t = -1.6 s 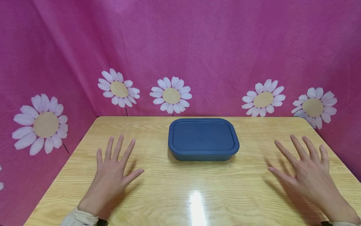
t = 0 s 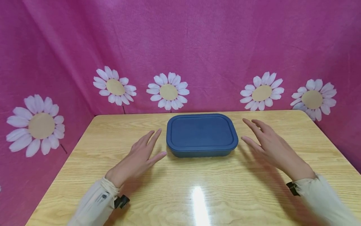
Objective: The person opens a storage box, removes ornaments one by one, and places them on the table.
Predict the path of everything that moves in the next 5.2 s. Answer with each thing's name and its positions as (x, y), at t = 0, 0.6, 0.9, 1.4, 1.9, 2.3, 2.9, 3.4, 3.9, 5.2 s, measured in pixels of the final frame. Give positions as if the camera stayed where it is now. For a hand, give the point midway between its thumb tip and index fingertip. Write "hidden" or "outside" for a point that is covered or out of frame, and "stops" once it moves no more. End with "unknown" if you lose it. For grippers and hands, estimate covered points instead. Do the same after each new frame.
blue plastic box lid: (202, 132) (202, 132) (200, 131) (198, 131) (199, 131) (199, 130) (200, 132) (201, 147) (201, 159) (202, 186)
left hand: (166, 140) (172, 131) (172, 132) (172, 134) (172, 134) (172, 132) (170, 134) (168, 148) (167, 158) (168, 184)
right hand: (242, 128) (231, 132) (227, 132) (227, 131) (226, 131) (227, 130) (230, 133) (234, 147) (234, 161) (235, 186)

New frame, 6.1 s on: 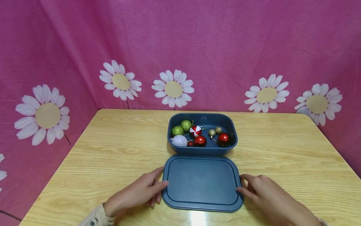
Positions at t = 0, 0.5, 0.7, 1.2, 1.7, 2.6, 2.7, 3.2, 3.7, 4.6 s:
shiny red ball ornament: (223, 139) (223, 139) (223, 139) (223, 139) (223, 139) (221, 140) (221, 139) (225, 131) (232, 123) (244, 127)
left hand: (171, 172) (169, 151) (168, 142) (167, 128) (173, 129) (175, 135) stops
right hand: (237, 182) (235, 155) (233, 144) (224, 131) (222, 135) (217, 136) (217, 135) (222, 129) (230, 121) (243, 123)

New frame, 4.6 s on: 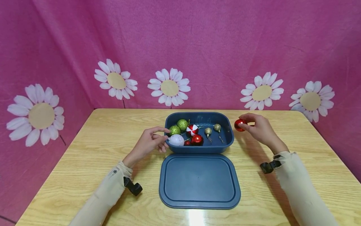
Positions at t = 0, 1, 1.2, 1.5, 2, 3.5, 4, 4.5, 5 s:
shiny red ball ornament: (240, 125) (246, 133) stops
right hand: (239, 121) (241, 124) (241, 123) (238, 122) (227, 123) (194, 137) (195, 136) (195, 136) (197, 133)

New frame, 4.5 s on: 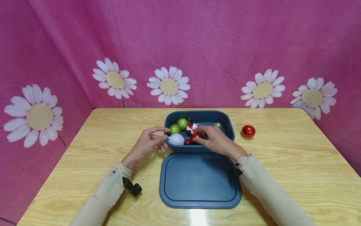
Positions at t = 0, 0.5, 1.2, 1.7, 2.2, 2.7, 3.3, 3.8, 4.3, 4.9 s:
shiny red ball ornament: (196, 138) (199, 134) (209, 131) (221, 132) (241, 131) (247, 137) (248, 141) (245, 139) (236, 134) (236, 134)
right hand: (195, 135) (197, 132) (208, 129) (221, 130) (239, 129) (245, 134) (247, 139) (251, 135) (251, 134) (243, 132)

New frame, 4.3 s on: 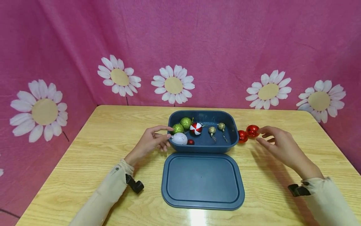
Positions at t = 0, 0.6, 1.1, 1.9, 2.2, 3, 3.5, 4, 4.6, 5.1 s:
red and white striped ball ornament: (196, 129) (196, 129) (196, 129) (196, 129) (196, 129) (196, 129) (197, 131) (198, 129) (203, 129) (217, 128)
right hand: (255, 135) (248, 134) (229, 126) (211, 124) (204, 123) (197, 129) (197, 130) (198, 128) (203, 127) (215, 126)

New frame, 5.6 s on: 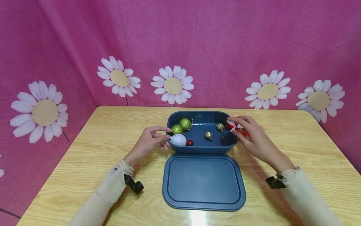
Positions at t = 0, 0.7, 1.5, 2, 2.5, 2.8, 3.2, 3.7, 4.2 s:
red and white striped ball ornament: (233, 126) (254, 131) (251, 142) stops
right hand: (231, 126) (254, 131) (250, 143) (253, 141) (256, 138) (255, 136) (244, 133) (221, 128) (205, 132)

